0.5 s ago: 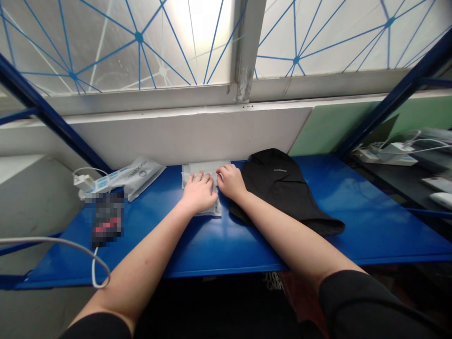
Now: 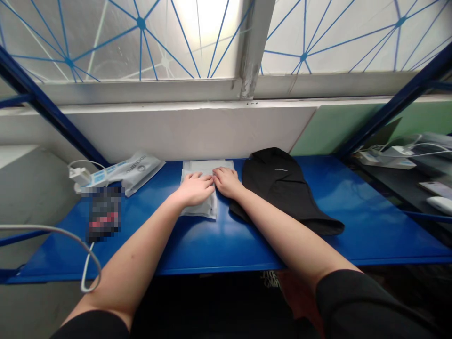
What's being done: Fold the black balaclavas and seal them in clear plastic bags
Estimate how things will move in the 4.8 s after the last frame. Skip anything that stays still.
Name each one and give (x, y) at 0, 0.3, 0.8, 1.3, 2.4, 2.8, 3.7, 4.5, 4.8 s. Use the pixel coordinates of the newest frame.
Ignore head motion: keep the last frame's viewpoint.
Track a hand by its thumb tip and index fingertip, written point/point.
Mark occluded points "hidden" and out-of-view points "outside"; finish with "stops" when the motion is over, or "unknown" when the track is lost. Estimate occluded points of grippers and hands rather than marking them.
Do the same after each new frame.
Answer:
filled clear plastic bag: (199, 196) (200, 198) (200, 198) (200, 197) (199, 199) (199, 199) (199, 200) (190, 193) (154, 167)
left hand: (213, 188)/(216, 182) (214, 194)/(214, 179) (213, 193)/(212, 178) (213, 192)/(213, 179) (213, 194)/(211, 183) (213, 201)/(211, 184) (209, 193)/(211, 184) (206, 191)/(190, 176) (173, 176)/(171, 163)
right hand: (214, 177)/(211, 174) (213, 178)/(210, 174) (219, 180)/(212, 181) (217, 181)/(213, 184) (215, 193)/(214, 196) (215, 193)/(215, 196) (220, 210)/(216, 211) (217, 197)/(211, 201) (216, 196)/(210, 200)

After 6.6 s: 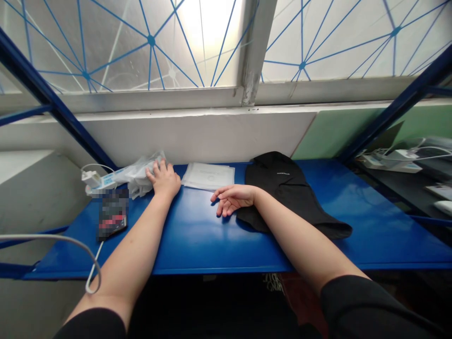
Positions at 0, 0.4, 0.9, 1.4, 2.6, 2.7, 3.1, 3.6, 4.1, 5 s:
black balaclava: (284, 193) (284, 193) (282, 194) (281, 194) (205, 217) (205, 217) (209, 219) (212, 209) (213, 203) (208, 201)
clear plastic bag: (209, 176) (210, 177) (186, 171) stops
left hand: (177, 175)/(173, 166) (196, 183)/(194, 173) (203, 186)/(197, 177) (201, 183)/(195, 174) (185, 185)/(201, 185) (186, 183)/(200, 185) (205, 188)/(206, 185) (247, 250)/(251, 211) (238, 228)/(236, 215) (258, 223)/(246, 211)
right hand: (218, 199)/(214, 201) (227, 182)/(232, 184) (255, 187)/(255, 186) (257, 187)/(255, 187) (224, 179)/(227, 180) (227, 172)/(229, 176) (220, 174)/(226, 174) (223, 165)/(225, 167) (225, 163)/(229, 166) (230, 163)/(230, 163)

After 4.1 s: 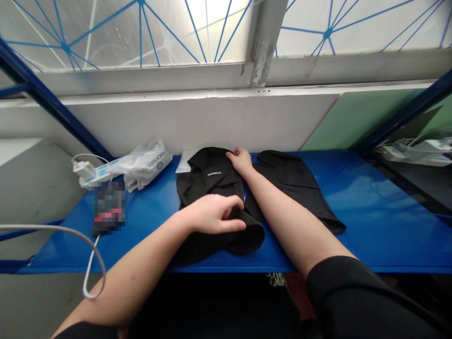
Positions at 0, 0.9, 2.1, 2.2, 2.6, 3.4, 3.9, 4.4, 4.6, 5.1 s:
black balaclava: (215, 198) (210, 195) (200, 205) (199, 205) (210, 204) (213, 207) (211, 203) (210, 204) (209, 206) (212, 193)
left hand: (244, 227)/(241, 211) (265, 221)/(251, 206) (189, 202)/(183, 202) (194, 185)/(185, 187) (213, 183)/(209, 184) (208, 172)/(210, 171) (207, 179)/(208, 166) (207, 176)/(208, 171) (206, 180)/(203, 177) (207, 173)/(208, 162)
right hand: (228, 153)/(233, 156) (234, 153)/(234, 153) (195, 177)/(196, 166) (198, 173)/(199, 164) (213, 170)/(225, 173) (216, 178)/(214, 163) (221, 181)/(216, 165) (222, 178)/(225, 175) (221, 178)/(225, 175) (222, 167)/(224, 154)

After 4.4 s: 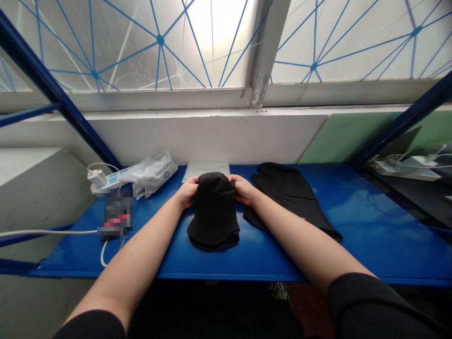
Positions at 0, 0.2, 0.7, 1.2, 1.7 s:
black balaclava: (214, 211) (214, 212) (216, 201) (211, 193) (211, 190)
left hand: (211, 186)/(211, 181) (209, 189)/(207, 186) (211, 183)/(212, 173) (206, 177)/(202, 167) (209, 183)/(207, 173)
right hand: (224, 188)/(227, 185) (224, 188)/(228, 185) (224, 178)/(227, 166) (217, 194)/(213, 182) (218, 188)/(215, 173)

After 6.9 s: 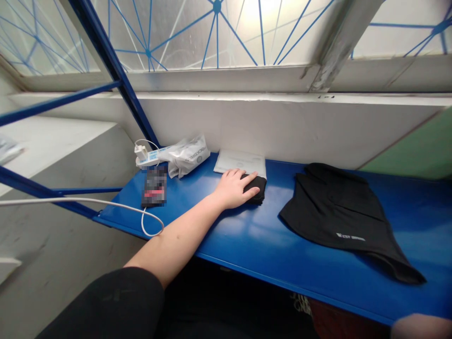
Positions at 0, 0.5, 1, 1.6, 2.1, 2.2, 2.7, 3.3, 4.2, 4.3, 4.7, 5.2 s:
black balaclava: (251, 188) (251, 188) (251, 189) (253, 179) (255, 184) (255, 184) (279, 171) (274, 173) (262, 193) (261, 192) (262, 190) (262, 187)
clear plastic bag: (241, 164) (241, 164) (241, 164) (241, 164) (241, 164) (241, 164) (241, 165) (241, 165) (247, 164) (247, 161) (251, 160) (258, 156)
left hand: (259, 189)/(258, 174) (259, 190)/(258, 174) (258, 190)/(253, 177) (253, 177)/(240, 159) (252, 173)/(252, 169) (251, 173)/(249, 166) (232, 173)/(233, 173) (237, 174)/(235, 177) (238, 171)/(241, 173) (238, 169)/(241, 170) (252, 178)/(257, 178) (250, 175)/(255, 172)

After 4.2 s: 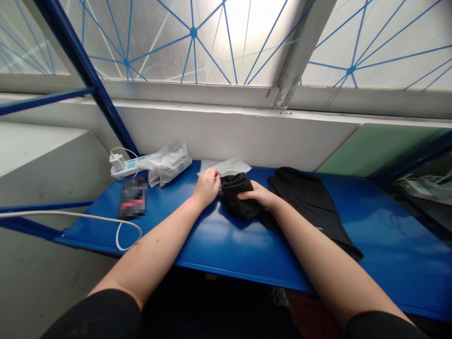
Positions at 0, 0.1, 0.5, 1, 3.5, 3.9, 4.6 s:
clear plastic bag: (225, 169) (224, 166) (226, 166) (233, 162) (225, 190) stops
left hand: (218, 176)/(221, 178) (218, 175)/(221, 176) (230, 183)/(234, 183) (229, 180)/(233, 177) (242, 189)/(239, 172) (241, 188)/(234, 171) (240, 186)/(233, 170)
right hand: (238, 196)/(232, 185) (237, 195)/(231, 181) (234, 186)/(234, 170) (235, 180)/(235, 174) (209, 215)/(204, 218) (210, 216)/(205, 217) (205, 222)/(202, 225)

